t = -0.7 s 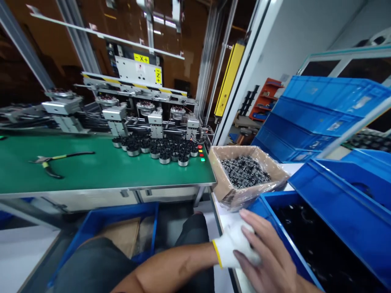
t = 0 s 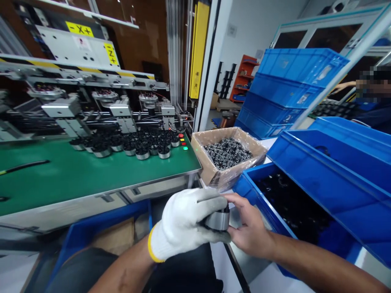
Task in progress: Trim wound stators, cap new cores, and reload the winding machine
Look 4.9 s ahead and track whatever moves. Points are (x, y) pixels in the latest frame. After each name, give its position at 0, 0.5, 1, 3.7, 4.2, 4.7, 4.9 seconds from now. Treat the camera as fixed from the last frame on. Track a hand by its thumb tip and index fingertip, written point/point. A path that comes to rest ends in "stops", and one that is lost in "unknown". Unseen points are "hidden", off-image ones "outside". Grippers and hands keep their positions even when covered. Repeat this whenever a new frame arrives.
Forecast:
black-capped steel stator core: (217, 217) (215, 211) (215, 208) hidden hidden hidden hidden
left hand: (232, 242)/(228, 204) (217, 227)/(215, 193) (219, 224)/(220, 197) unknown

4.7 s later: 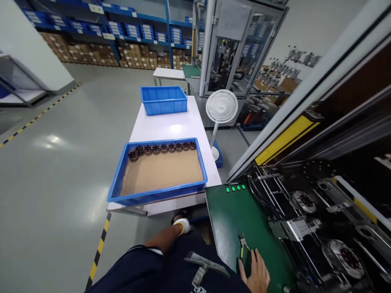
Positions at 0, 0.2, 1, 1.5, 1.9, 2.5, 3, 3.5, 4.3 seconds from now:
yellow-black cutting pliers: (243, 247) (243, 247) (243, 247) (243, 247) (243, 247) (243, 247) (243, 247) (243, 247) (303, 270)
left hand: (194, 225)/(191, 220) (198, 219)/(193, 217) (239, 244)/(248, 235) (239, 244)/(248, 236) (240, 243)/(248, 235) (241, 241)/(248, 230) (240, 241)/(248, 231) (240, 242)/(248, 232) (227, 237)/(233, 224)
right hand: (242, 261)/(251, 247) (241, 260)/(250, 248) (235, 265)/(252, 255) (237, 263)/(251, 255) (236, 261)/(251, 254) (236, 260)/(251, 253) (236, 263)/(250, 255) (239, 264)/(253, 258) (308, 268)/(286, 260)

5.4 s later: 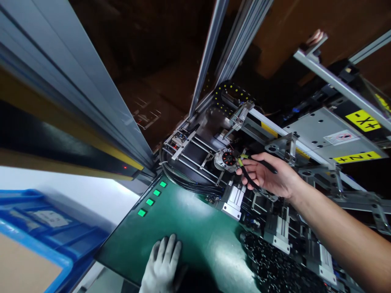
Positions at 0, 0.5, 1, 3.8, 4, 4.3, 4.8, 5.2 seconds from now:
yellow-black cutting pliers: (250, 168) (315, 218) (306, 204) outside (390, 259) (390, 257) outside (231, 266)
right hand: (249, 158)/(242, 164) (314, 214)/(303, 218) (304, 196)/(297, 198) (389, 253)/(378, 255) (380, 245)/(367, 249) (373, 239)/(370, 249) outside (228, 277)/(235, 262)

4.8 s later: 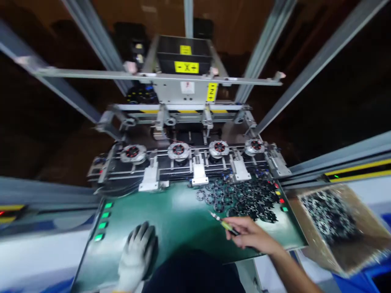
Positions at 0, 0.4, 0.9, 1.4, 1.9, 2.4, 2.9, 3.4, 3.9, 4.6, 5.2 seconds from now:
yellow-black cutting pliers: (227, 227) (199, 223) stops
copper-wound stator: (132, 151) (132, 151) (132, 151) (132, 151) (132, 151) (132, 151) (132, 151) (132, 151) (134, 156) (133, 220) (146, 232)
left hand: (150, 240)/(154, 230) (128, 152)/(120, 151) (141, 146)/(136, 143) (179, 145)/(175, 144) (218, 145)/(212, 144) (229, 143)/(224, 141) unknown
right hand: (233, 233)/(223, 217) (201, 233)/(200, 220) (201, 231)/(198, 220) (202, 231)/(199, 219) (199, 232)/(198, 218) (195, 233)/(197, 218) (193, 234)/(195, 217) (199, 235)/(198, 218) (201, 232)/(199, 219) (188, 196)/(183, 183) (172, 156)/(180, 154)

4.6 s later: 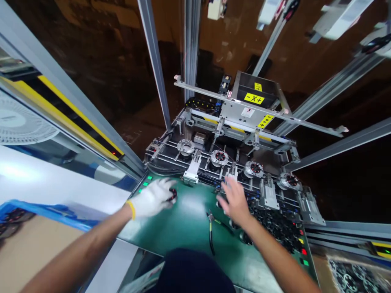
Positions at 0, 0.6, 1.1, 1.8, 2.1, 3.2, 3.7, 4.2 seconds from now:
copper-wound stator: (172, 195) (169, 211) (174, 204) hidden hidden hidden (174, 204) (174, 204)
copper-wound stator: (220, 156) (221, 151) (188, 213) (188, 209) stops
copper-wound stator: (255, 168) (255, 168) (255, 168) (256, 169) (256, 168) (256, 165) (219, 192) (169, 227)
copper-wound stator: (291, 180) (291, 180) (291, 180) (291, 180) (291, 180) (304, 179) (252, 265) (189, 231)
left hand: (171, 201)/(174, 199) (164, 223)/(160, 206) (174, 215)/(168, 195) (260, 176)/(254, 168) unknown
right hand: (218, 196)/(218, 184) (216, 159)/(220, 160) (188, 218)/(186, 216) (235, 253)/(236, 241) (241, 265)/(242, 253) (294, 185)/(299, 185) (258, 269)/(240, 261) (189, 237)/(185, 239)

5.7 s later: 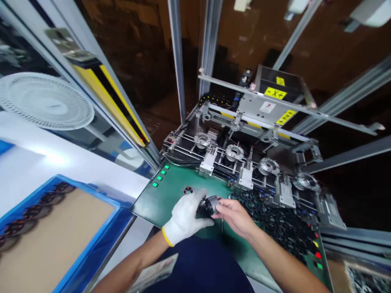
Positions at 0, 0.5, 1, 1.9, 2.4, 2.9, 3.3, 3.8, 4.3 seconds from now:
black-capped steel stator core: (210, 207) (204, 135) (203, 136) (203, 141) (202, 137) stops
black-capped steel stator core: hidden hidden hidden hidden (251, 216) (247, 170) (239, 148) (235, 147) (235, 148)
left hand: (207, 215)/(201, 192) (169, 207)/(164, 197) (170, 207)/(164, 197) (213, 148)/(209, 138) (212, 181)/(209, 158) (170, 200)/(164, 190) (171, 200)/(166, 190) stops
right hand: (216, 203)/(211, 207) (199, 139)/(199, 138) (201, 140)/(200, 139) (254, 240)/(249, 232) (245, 218)/(244, 220) (246, 172)/(242, 175) (237, 153)/(234, 152) stops

